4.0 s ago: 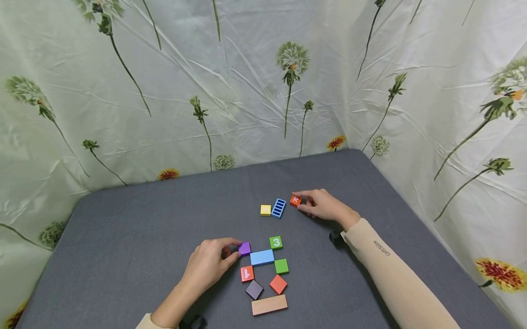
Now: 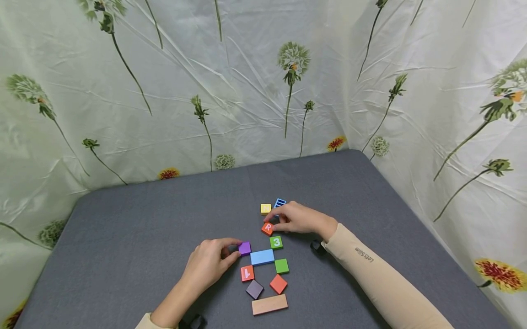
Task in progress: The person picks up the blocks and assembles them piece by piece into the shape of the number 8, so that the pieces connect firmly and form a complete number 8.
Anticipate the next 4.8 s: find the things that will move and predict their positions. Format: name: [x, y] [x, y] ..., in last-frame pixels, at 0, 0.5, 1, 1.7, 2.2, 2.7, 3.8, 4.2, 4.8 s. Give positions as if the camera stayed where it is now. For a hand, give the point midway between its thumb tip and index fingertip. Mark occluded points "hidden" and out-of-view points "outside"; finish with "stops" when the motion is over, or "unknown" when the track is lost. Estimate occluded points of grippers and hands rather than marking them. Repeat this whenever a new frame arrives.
right hand: [265, 228] [265, 230] [266, 230] [268, 234] [271, 237] stops

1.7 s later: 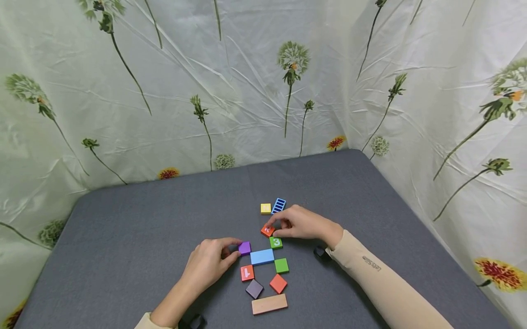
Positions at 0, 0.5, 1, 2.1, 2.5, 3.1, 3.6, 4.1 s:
yellow square block: [266, 208] [266, 208] [266, 208] [266, 209] [266, 208] [261, 210] [249, 220] [248, 230]
left hand: [238, 252] [237, 247] [244, 224] [260, 210] [261, 210] [255, 212] [242, 221] [241, 231]

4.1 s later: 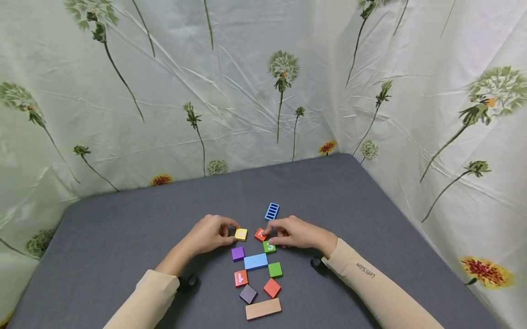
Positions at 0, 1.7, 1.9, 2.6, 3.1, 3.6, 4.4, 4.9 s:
left hand: [234, 236] [234, 238] [234, 239] [231, 240] [231, 241] [232, 243] [234, 249] [234, 249]
right hand: [264, 242] [265, 242] [265, 242] [265, 242] [265, 242] [265, 242] [264, 232] [277, 204]

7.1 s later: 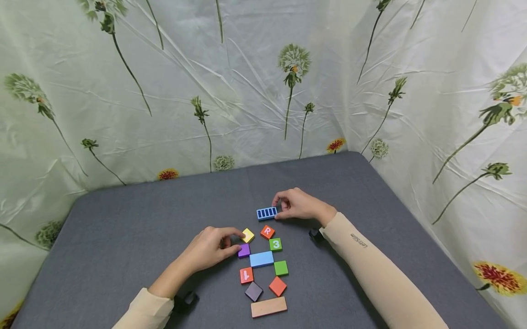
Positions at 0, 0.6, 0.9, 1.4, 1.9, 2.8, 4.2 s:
blue rectangular block with dark stripes: [267, 214] [257, 219] stops
right hand: [272, 214] [262, 218] stops

